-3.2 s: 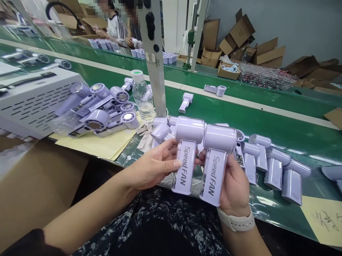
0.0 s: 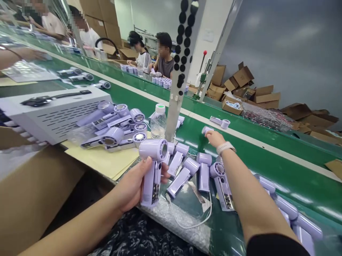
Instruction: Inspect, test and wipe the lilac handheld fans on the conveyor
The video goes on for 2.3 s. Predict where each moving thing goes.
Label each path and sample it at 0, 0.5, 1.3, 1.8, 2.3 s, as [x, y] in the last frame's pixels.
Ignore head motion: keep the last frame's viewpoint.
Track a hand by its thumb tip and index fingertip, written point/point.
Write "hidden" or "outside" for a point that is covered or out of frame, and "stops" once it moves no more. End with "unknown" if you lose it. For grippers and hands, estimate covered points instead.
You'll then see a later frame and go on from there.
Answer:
lilac handheld fan: [152, 167] [156, 165] [163, 164] [155, 165] [153, 173]
lilac handheld fan: [207, 132] [170, 162] [181, 164] [169, 165] [170, 171]
white charging cable: [193, 226] [205, 215] [206, 206] [197, 205] [202, 207]
left hand: [156, 158]/[163, 164] [143, 156]/[165, 164] [145, 157]/[172, 169] [138, 155]/[165, 169] [130, 169]/[165, 180]
right hand: [200, 137]/[201, 136] [169, 203]/[172, 194] [177, 205]/[175, 220] [172, 211]/[169, 225] [176, 203]/[173, 223]

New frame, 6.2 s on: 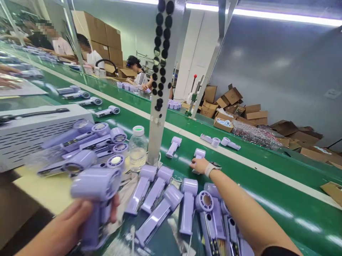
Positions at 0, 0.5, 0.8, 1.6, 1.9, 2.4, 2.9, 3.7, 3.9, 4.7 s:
lilac handheld fan: [96, 199] [114, 211] [86, 221] [88, 227] [84, 237] [78, 239] outside outside outside outside
lilac handheld fan: [199, 158] [135, 210] [129, 204] [143, 190] [143, 193] [136, 202] [150, 235] [150, 241] [151, 241] [134, 223]
left hand: [95, 197]/[115, 197] [96, 200]/[130, 204] [51, 210]/[108, 214] [56, 214]/[112, 221] [35, 249]/[113, 235] [43, 230]/[108, 236] outside outside outside outside
right hand: [189, 165]/[190, 161] [152, 240]/[159, 217] outside/[127, 249] outside outside [155, 244]/[155, 236] [135, 253]/outside outside outside [129, 253]/[124, 254]

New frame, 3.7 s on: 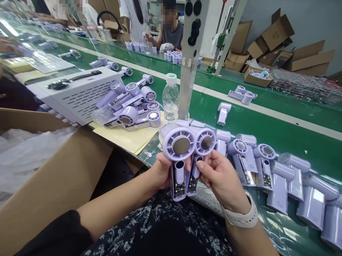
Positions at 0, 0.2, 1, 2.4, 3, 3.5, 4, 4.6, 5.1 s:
lilac handheld fan: [178, 159] [178, 159] [166, 155] [124, 153] hidden hidden [100, 141] [121, 149] [186, 152]
lilac handheld fan: [200, 156] [200, 156] [186, 144] [147, 138] hidden hidden [124, 134] [156, 129] [234, 160]
off-white wiping cloth: hidden hidden hidden [147, 176] [147, 194] [151, 143] [135, 185] [153, 143] [162, 122]
left hand: [157, 153]/[188, 174] [157, 158]/[187, 175] [143, 149]/[178, 164] [100, 139]/[137, 158] unknown
right hand: [194, 160]/[206, 168] [192, 163]/[206, 168] [187, 159]/[184, 159] [157, 161]/[136, 156] [146, 189]/[141, 197] [156, 135]/[144, 133] [133, 180]/[109, 194] [147, 152]/[153, 125] [223, 173]/[216, 161]

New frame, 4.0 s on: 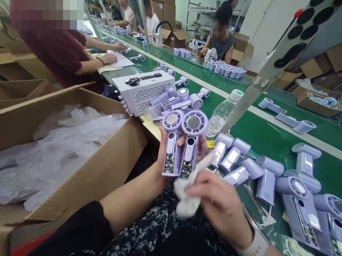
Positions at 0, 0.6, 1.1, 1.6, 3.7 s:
lilac handheld fan: [172, 141] [203, 158] [258, 179] [277, 183] [239, 180]
lilac handheld fan: [192, 140] [225, 144] [324, 212] [324, 214] [321, 192]
off-white wiping cloth: [190, 191] [203, 150] [210, 129] stops
left hand: [165, 122]/[180, 146] [199, 162]/[205, 158] [273, 208]/[265, 180] [289, 209]/[279, 186] [250, 205]/[237, 191]
right hand: [194, 187]/[178, 195] [216, 166]/[218, 138] [309, 223]/[289, 201] [319, 225]/[298, 205] [316, 191]/[298, 186]

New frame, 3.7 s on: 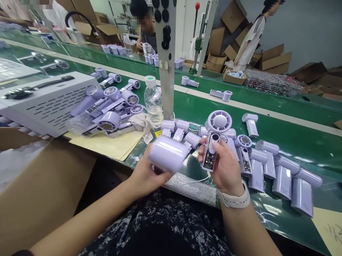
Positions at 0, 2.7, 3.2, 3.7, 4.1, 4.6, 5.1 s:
lilac handheld fan: [167, 156] [178, 159] [340, 175] hidden hidden hidden hidden
lilac handheld fan: [215, 138] [234, 155] outside hidden hidden hidden hidden
lilac handheld fan: [251, 124] [251, 124] [251, 124] [211, 122] [193, 121] [170, 128] [181, 124]
lilac handheld fan: [191, 142] [191, 142] [184, 145] [175, 124] [174, 139] [147, 132] [159, 130]
white charging cable: [191, 181] [191, 181] [191, 181] [191, 181] [191, 181] [171, 173] [205, 167]
left hand: [175, 173]/[171, 165] [183, 168]/[167, 125] [188, 143]/[186, 141] [181, 137]/[172, 128] [162, 127]/[181, 130] [122, 125]/[157, 126] [135, 126]/[169, 135]
right hand: [212, 139]/[206, 140] [230, 167]/[241, 134] [334, 176]/outside unknown

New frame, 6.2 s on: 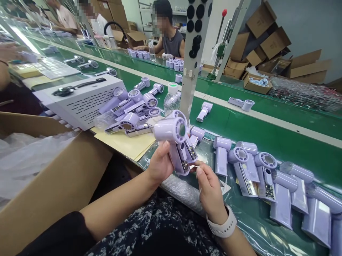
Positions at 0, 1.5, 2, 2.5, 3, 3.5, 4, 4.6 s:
lilac handheld fan: [184, 135] [218, 163] [214, 165] [211, 165] [217, 169] [222, 173] [232, 177] [231, 174]
lilac handheld fan: [174, 142] [185, 151] [185, 147] [184, 149] [190, 156] [192, 165] [200, 163] [207, 163]
left hand: [171, 140]/[183, 131] [194, 168]/[193, 153] [192, 157]/[189, 151] [191, 159]/[189, 151] [185, 145]/[190, 149] [200, 175]/[201, 165] [201, 179]/[206, 158] [204, 179]/[204, 155]
right hand: [200, 164]/[195, 173] [214, 174]/[207, 165] [212, 170]/[205, 166] [207, 170]/[201, 162] [229, 165]/[211, 164] [228, 165]/[216, 170] [244, 172]/[231, 165] [233, 166]/[227, 157]

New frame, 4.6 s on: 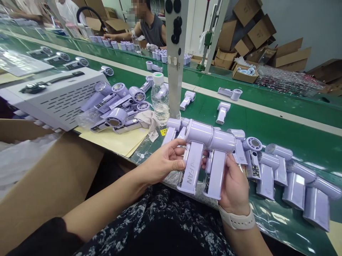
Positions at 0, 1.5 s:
lilac handheld fan: [195, 151] [102, 128]
left hand: [191, 164]/[192, 144] [122, 143]/[117, 112]

